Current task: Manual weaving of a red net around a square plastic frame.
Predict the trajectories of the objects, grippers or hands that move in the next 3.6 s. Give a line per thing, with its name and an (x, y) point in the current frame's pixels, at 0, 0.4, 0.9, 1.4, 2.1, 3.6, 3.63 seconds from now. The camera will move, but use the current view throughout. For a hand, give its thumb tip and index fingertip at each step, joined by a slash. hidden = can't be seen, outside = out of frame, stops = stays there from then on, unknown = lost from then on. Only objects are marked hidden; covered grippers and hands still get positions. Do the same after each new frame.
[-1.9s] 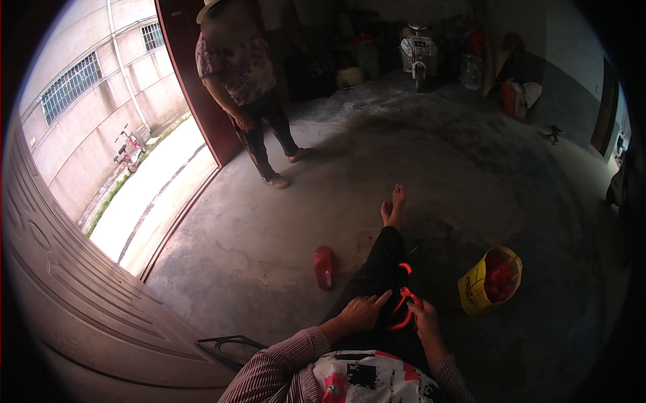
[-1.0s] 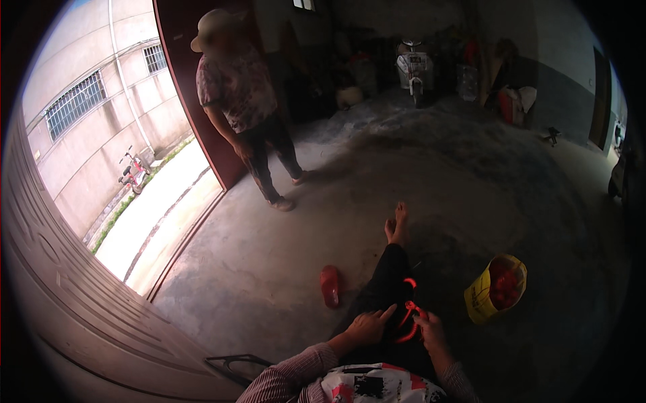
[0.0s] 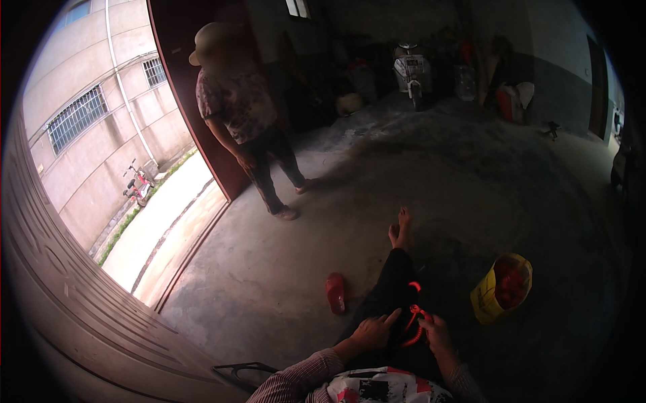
black plastic frame partly wrapped in red cord: (415, 308) (415, 310) (414, 308) (414, 309) (414, 308) (401, 305) (403, 306)
left hand: (386, 333)/(397, 308) (387, 333)/(397, 309) (386, 333)/(396, 309) (386, 333)/(396, 309) (386, 332)/(397, 309) (399, 292)/(404, 271) (405, 295)/(410, 275)
right hand: (421, 319)/(419, 315) (421, 320)/(419, 316) (421, 320)/(418, 316) (421, 321)/(418, 315) (420, 321)/(417, 316) (412, 319)/(407, 323) (416, 319)/(410, 322)

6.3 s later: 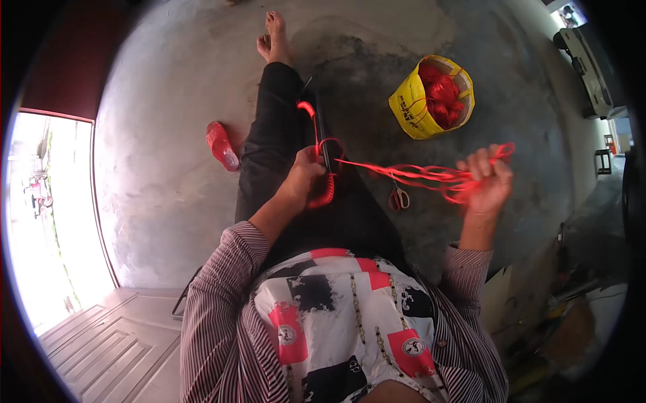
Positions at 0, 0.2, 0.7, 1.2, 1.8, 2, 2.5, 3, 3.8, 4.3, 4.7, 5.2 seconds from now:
small bundle of red cord: (474, 175) (483, 169) (349, 172) (358, 163) (367, 144) (505, 148) (358, 145) (401, 166) (332, 142) (492, 173) (357, 149) (362, 163)
left hand: (318, 165)/(312, 143) (324, 167)/(322, 146) (325, 162)/(324, 145) (309, 145)/(308, 146) (328, 143)/(331, 154) (326, 144)/(325, 152) (317, 152)/(321, 159) (317, 162)/(318, 158) (314, 165)/(317, 156) (322, 167)/(326, 149) (323, 164)/(329, 146) (319, 152)/(318, 146)
right hand: (489, 162)/(484, 153) (483, 150)/(484, 139) (347, 177)/(343, 170) (368, 166)/(357, 161) (384, 147)/(373, 138) (526, 133)/(514, 135) (352, 152)/(351, 162) (400, 155)/(389, 162) (335, 164)/(334, 158) (495, 160)/(498, 158) (349, 160)/(348, 155) (367, 167)/(365, 163)

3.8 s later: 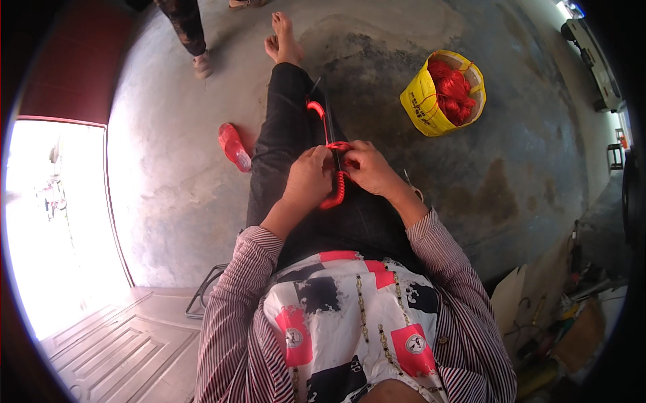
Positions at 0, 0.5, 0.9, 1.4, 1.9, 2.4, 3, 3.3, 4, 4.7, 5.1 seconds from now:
small bundle of red cord: (341, 147) (502, 174) (366, 154) (370, 168) (330, 155) (496, 134) (368, 156) (429, 182) (482, 207) (309, 175) (358, 163)
left hand: (324, 170)/(326, 162) (332, 172)/(336, 154) (333, 170)/(338, 150) (328, 158)/(327, 151) (312, 145)/(313, 156) (326, 154)/(324, 160) (328, 161)/(328, 152) (325, 158)/(318, 145) (350, 156)/(355, 150) (299, 162)/(310, 157) (320, 167)/(315, 148)
right hand: (345, 169)/(344, 163) (505, 160)/(508, 159) (358, 165)/(357, 160) (375, 172)/(373, 169) (329, 165)/(329, 152) (517, 115)/(500, 114) (364, 164)/(370, 177) (436, 158)/(423, 167) (496, 202)/(474, 209) (347, 158)/(339, 150) (389, 167)/(389, 167)

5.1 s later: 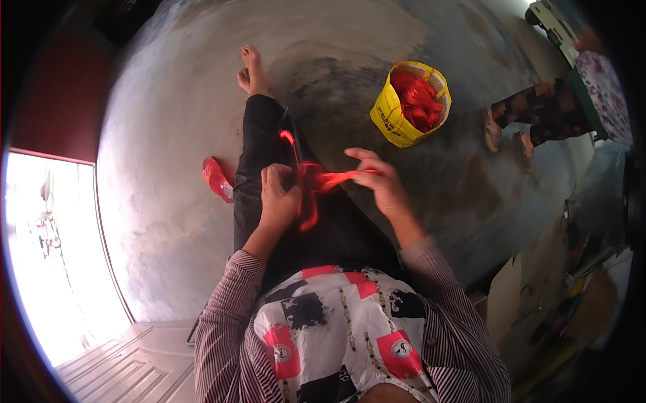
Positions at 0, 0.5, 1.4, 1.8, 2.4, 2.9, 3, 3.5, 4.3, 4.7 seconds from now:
black plastic frame partly wrapped in red cord: (300, 171) (305, 168) (301, 168) (299, 168) (301, 168) (307, 175) (292, 179) (265, 174) (437, 110) (468, 111)
small bundle of red cord: (331, 179) (439, 184) (348, 185) (303, 187) (425, 162) (386, 203) (393, 199) (464, 250) (489, 346) (481, 375)
left hand: (298, 188)/(291, 171) (311, 190)/(310, 170) (300, 169)/(299, 172) (293, 170)/(295, 175) (302, 175)/(299, 172) (305, 191)/(310, 175) (288, 196)/(293, 179) (257, 185)/(278, 192) (396, 157)/(390, 175) (419, 152)/(407, 173)
right hand: (361, 179)/(361, 179) (437, 165)/(434, 158) (359, 179)/(348, 178) (320, 190)/(318, 172) (427, 142)/(418, 140) (380, 202)/(379, 213) (387, 199)/(381, 208) (481, 241)/(474, 240) (499, 352)/(503, 343) (490, 383)/(496, 375)

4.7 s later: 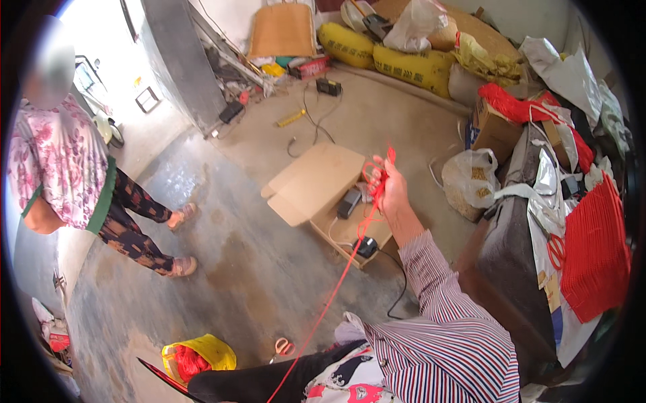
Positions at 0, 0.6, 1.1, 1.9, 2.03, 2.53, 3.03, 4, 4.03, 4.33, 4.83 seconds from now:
black plastic frame partly wrapped in red cord: (172, 383) (145, 374) (174, 370) (185, 366) (185, 366) (183, 361) (183, 370) (183, 366) (184, 366) (196, 374) (196, 373)
small bundle of red cord: (383, 181) (337, 51) (234, 278) (259, 381) (258, 380) (256, 380) (254, 379) (262, 378) (261, 378) (255, 381) (254, 380)
left hand: outside outside/(215, 396) (224, 393)/(231, 390) (225, 385)/(236, 383) (226, 385)/(236, 382) (227, 383)/(239, 381) (230, 392)/(242, 387) stops
right hand: (387, 160)/(376, 159) (344, 19)/(326, 17) (240, 303)/(240, 300) (265, 384)/(271, 379) (264, 383)/(272, 378) (263, 381)/(273, 377) (263, 383)/(271, 378) (262, 384)/(272, 379) (262, 384)/(272, 379) (267, 381)/(267, 376) (262, 384)/(270, 378)

